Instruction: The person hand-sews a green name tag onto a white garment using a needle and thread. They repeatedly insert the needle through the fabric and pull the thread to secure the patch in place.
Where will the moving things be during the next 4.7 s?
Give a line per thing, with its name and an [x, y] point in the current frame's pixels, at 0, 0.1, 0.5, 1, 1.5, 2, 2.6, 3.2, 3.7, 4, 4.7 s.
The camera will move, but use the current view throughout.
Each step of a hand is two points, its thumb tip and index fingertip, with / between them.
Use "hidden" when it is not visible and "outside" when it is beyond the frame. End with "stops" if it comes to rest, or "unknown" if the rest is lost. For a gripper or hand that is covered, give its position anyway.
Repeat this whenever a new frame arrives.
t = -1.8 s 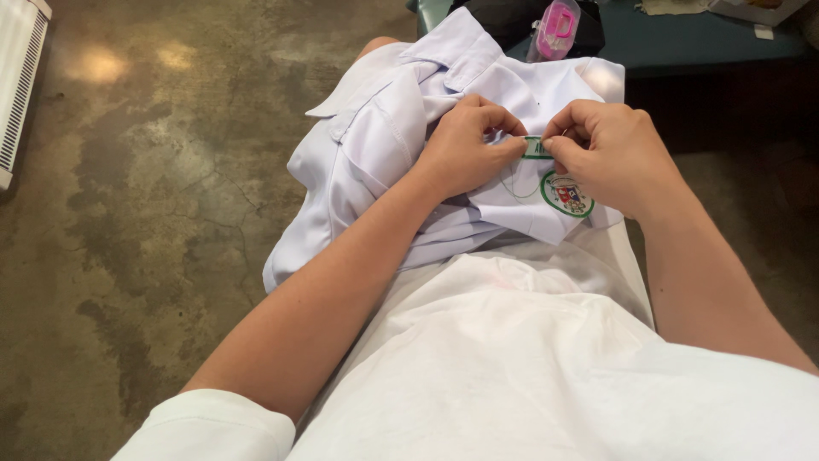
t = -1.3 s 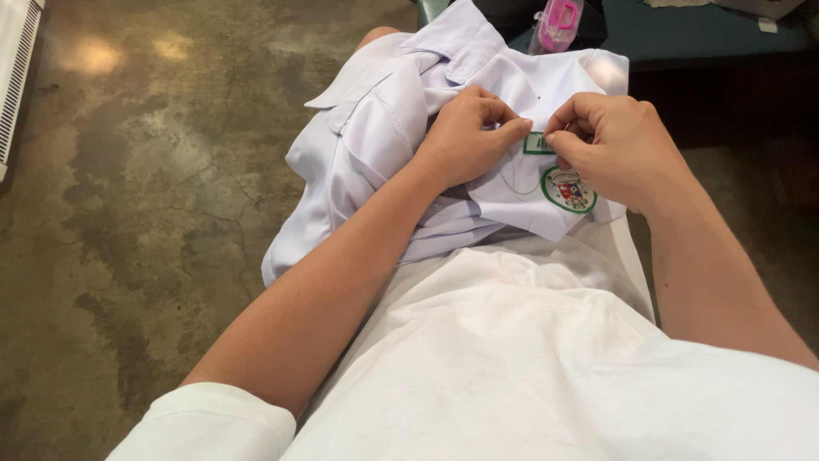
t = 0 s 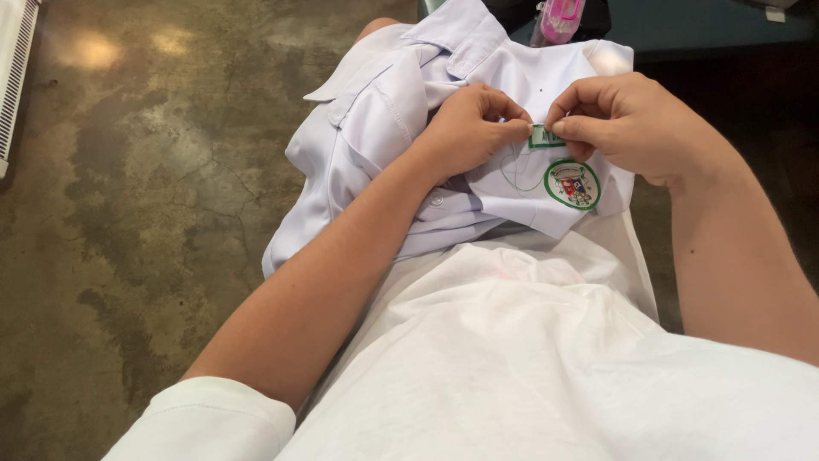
sewing needle with green thread: [541, 124] [541, 123] [541, 123] [540, 125] [540, 126] [541, 126] [542, 123] [540, 121] [538, 119] [527, 118] [427, 66]
left hand: [527, 132]/[523, 125] [528, 130]/[523, 127] [525, 130]/[527, 126] [524, 130]/[525, 128] [526, 131]/[530, 130] [527, 131]/[531, 129] [530, 131]/[534, 127] [533, 128]/[534, 128] [533, 129]/[530, 131] [530, 130]/[529, 129] [445, 85]/[431, 98]
right hand: [558, 130]/[547, 132] [558, 129]/[548, 133] [555, 129]/[545, 133] [555, 131]/[543, 133] [557, 131]/[545, 131] [556, 127]/[545, 128] [554, 127]/[546, 126] [551, 130]/[544, 124] [551, 120]/[543, 113] [543, 121]/[532, 112] [434, 68]/[426, 60]

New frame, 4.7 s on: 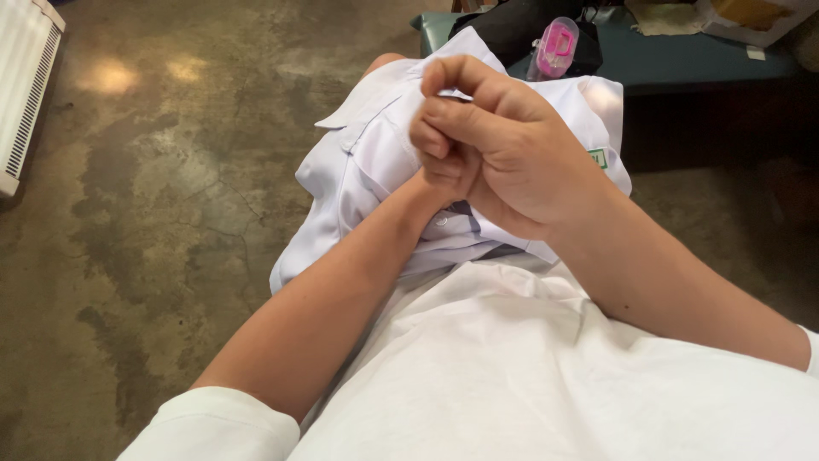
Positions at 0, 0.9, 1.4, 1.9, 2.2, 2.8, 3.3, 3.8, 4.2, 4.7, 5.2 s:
sewing needle with green thread: [429, 97] [394, 79] [427, 46] [399, 71] [383, 117] [466, 127] [514, 133] [572, 111] [594, 106] [614, 126] [537, 146]
left hand: [444, 111]/[430, 123] [401, 131]/[384, 137] [431, 100]/[412, 62] [399, 142]/[385, 117] [384, 155]/[378, 136] [513, 171]/[503, 149] [521, 158]/[514, 148] [522, 159]/[514, 151] [521, 136]/[519, 140] [507, 128]/[512, 154] [515, 159]/[512, 152]
right hand: [435, 99]/[428, 92] [404, 103]/[391, 104] [443, 68]/[419, 54] [410, 103]/[397, 119] [388, 132]/[364, 137] [512, 131]/[499, 142] [527, 139]/[520, 140] [586, 116]/[578, 117] [607, 110]/[598, 118] [630, 122]/[619, 130] [553, 148]/[546, 146]

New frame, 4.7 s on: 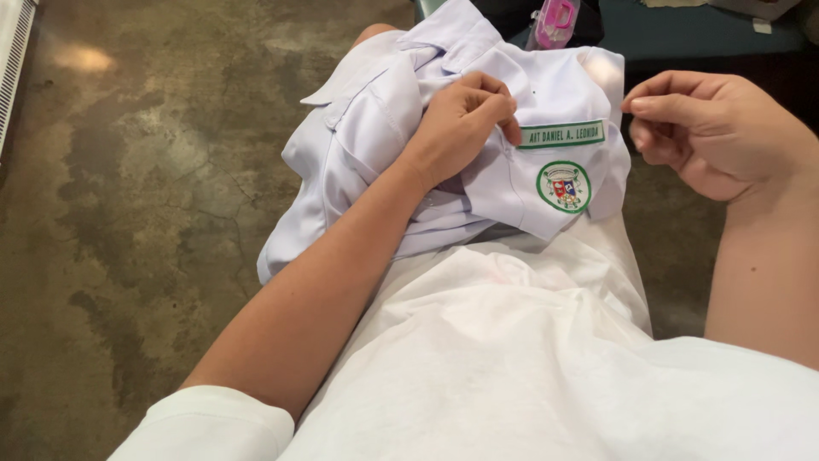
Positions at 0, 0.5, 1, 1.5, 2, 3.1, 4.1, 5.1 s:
sewing needle with green thread: [626, 104] [543, 126] [535, 135] [534, 138] [531, 136] [554, 123] [549, 128] [537, 132]
left hand: [512, 107]/[516, 135] [519, 140]/[516, 133] [512, 140]/[512, 135] [513, 140]/[510, 135] [515, 138]/[500, 138] [521, 134]/[511, 130] [522, 132]/[509, 128] [516, 136]/[505, 138]
right hand: [644, 100]/[631, 108] [560, 127]/[553, 126] [551, 140]/[549, 142] [547, 140]/[545, 143] [543, 141]/[541, 144] [566, 126]/[563, 126] [564, 129]/[559, 127] [553, 133]/[548, 135]

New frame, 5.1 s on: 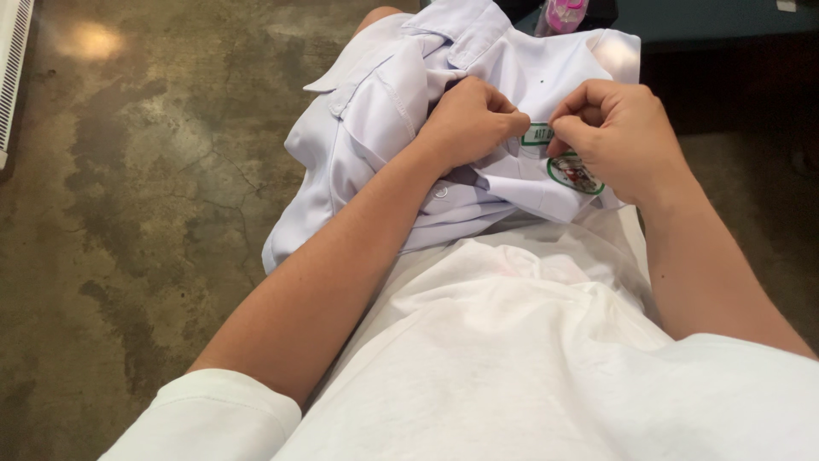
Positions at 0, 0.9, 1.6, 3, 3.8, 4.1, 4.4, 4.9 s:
right hand: [559, 125]/[554, 127] [557, 133]/[552, 131] [556, 134]/[551, 131] [560, 130]/[554, 130] [555, 132]/[552, 127] [551, 133]/[550, 126] [543, 135]/[544, 128] [543, 137]/[540, 129]

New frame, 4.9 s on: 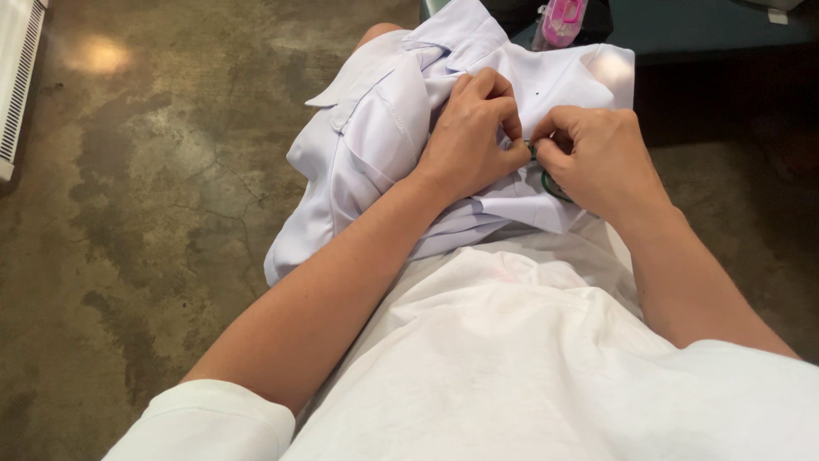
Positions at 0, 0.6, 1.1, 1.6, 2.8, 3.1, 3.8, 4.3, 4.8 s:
sewing needle with green thread: [530, 141] [553, 130] [547, 131] [546, 130] [545, 132] [545, 132] [543, 131] [539, 134] [535, 135]
left hand: [514, 147]/[506, 139] [526, 133]/[524, 120] [533, 144]/[528, 129] [531, 142]/[527, 130] [526, 140]/[528, 134] [526, 138]/[528, 136] [523, 138]/[521, 129] [526, 144]/[513, 137] [520, 146]/[510, 136]
right hand: [541, 144]/[538, 137] [571, 132]/[563, 128] [566, 133]/[558, 126] [564, 132]/[557, 131] [558, 137]/[550, 138] [559, 135]/[552, 136] [558, 136]/[549, 136] [556, 138]/[551, 134] [549, 137]/[547, 132]

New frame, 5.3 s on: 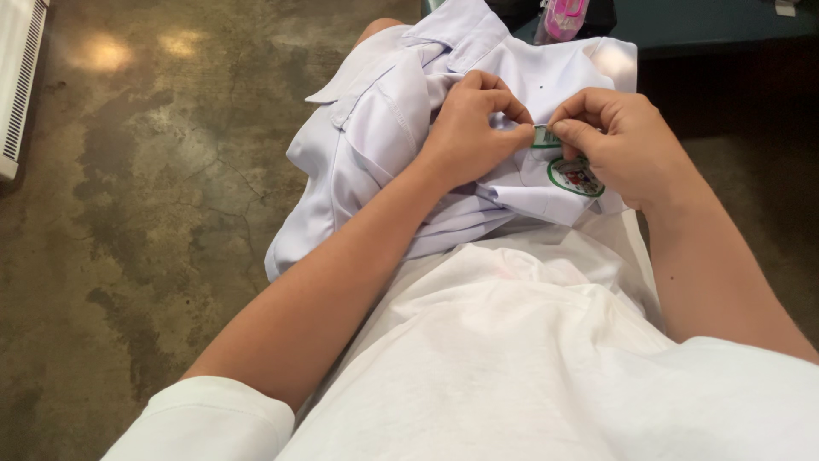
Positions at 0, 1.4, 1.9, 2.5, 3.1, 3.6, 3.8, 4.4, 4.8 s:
left hand: [527, 137]/[523, 126] [534, 125]/[530, 123] [534, 133]/[532, 123] [534, 131]/[534, 123] [536, 127]/[533, 123] [536, 129]/[536, 124] [535, 131]/[536, 126] [539, 132]/[539, 131] [540, 133]/[539, 132]

